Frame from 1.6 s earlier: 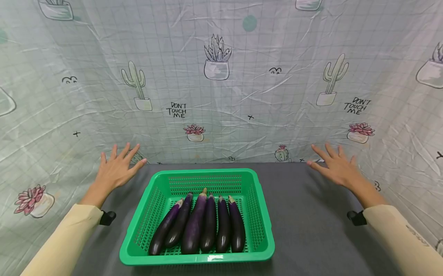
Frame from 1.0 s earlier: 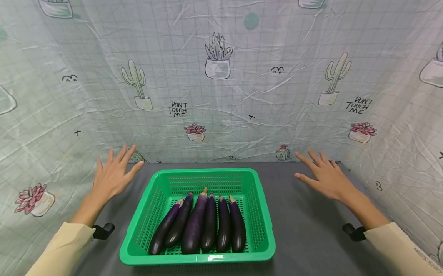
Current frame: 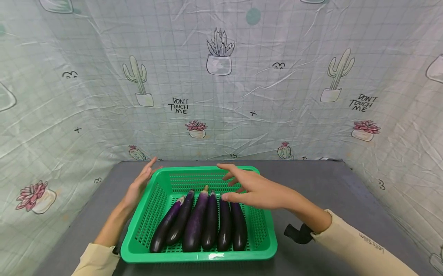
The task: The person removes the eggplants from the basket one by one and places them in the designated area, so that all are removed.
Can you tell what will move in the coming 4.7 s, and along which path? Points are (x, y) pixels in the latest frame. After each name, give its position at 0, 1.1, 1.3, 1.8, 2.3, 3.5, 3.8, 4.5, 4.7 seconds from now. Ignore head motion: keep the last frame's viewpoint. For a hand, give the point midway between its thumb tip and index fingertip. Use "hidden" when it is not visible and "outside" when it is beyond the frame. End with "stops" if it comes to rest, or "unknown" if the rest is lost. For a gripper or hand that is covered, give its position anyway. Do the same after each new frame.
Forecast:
dark purple eggplant: (165, 226) (165, 226) (165, 226) (163, 226) (164, 224) (159, 214) (160, 207) (163, 204) (167, 202)
left hand: (150, 163) (158, 168) stops
right hand: (217, 179) (159, 202) (157, 204) (157, 207) (153, 209) (153, 204) (153, 196) (155, 194) (159, 193)

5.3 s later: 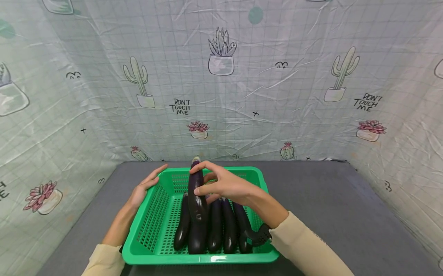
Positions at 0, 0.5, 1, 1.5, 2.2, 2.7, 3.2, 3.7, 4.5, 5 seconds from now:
dark purple eggplant: (197, 192) (226, 186) (259, 183) (278, 179) (286, 178) (286, 181) (285, 185) (284, 187) stops
right hand: (190, 183) (220, 176) (252, 171) (274, 168) (282, 166) (280, 170) (280, 174) (279, 177) (278, 181) (278, 181)

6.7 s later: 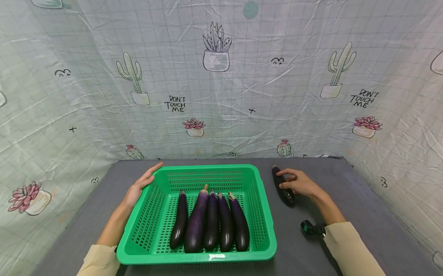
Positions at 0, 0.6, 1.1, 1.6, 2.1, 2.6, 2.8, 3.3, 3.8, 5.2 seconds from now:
right hand: (277, 181) (275, 181) (277, 181) (276, 182) (276, 181) (280, 174) (279, 169) (253, 155) (204, 164) (167, 205)

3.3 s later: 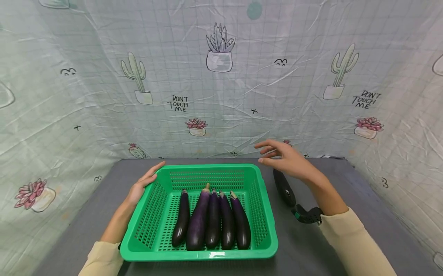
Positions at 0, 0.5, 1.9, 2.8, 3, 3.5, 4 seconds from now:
dark purple eggplant: (183, 219) (183, 219) (183, 219) (182, 221) (182, 221) (181, 217) (177, 211)
right hand: (255, 154) (207, 163) (170, 203) (171, 210) (172, 210) (171, 208) (168, 202)

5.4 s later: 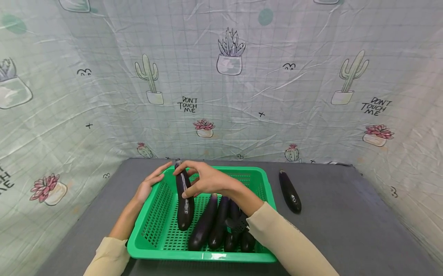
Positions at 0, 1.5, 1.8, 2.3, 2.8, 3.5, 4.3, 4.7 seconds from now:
dark purple eggplant: (185, 197) (244, 179) (265, 177) (293, 175) (309, 174) (315, 179) (308, 186) (306, 188)
right hand: (176, 186) (236, 169) (261, 166) (288, 164) (302, 162) (306, 167) (300, 174) (298, 176)

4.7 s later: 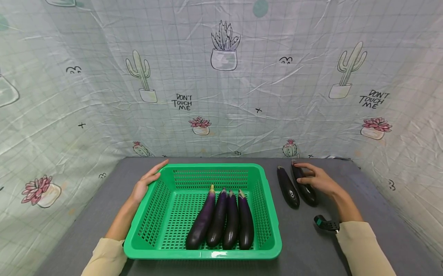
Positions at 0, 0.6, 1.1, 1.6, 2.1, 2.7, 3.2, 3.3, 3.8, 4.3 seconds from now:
right hand: (295, 172) (292, 175) (292, 175) (292, 175) (295, 173) (289, 159) (253, 159) (243, 161) (208, 182) (198, 194)

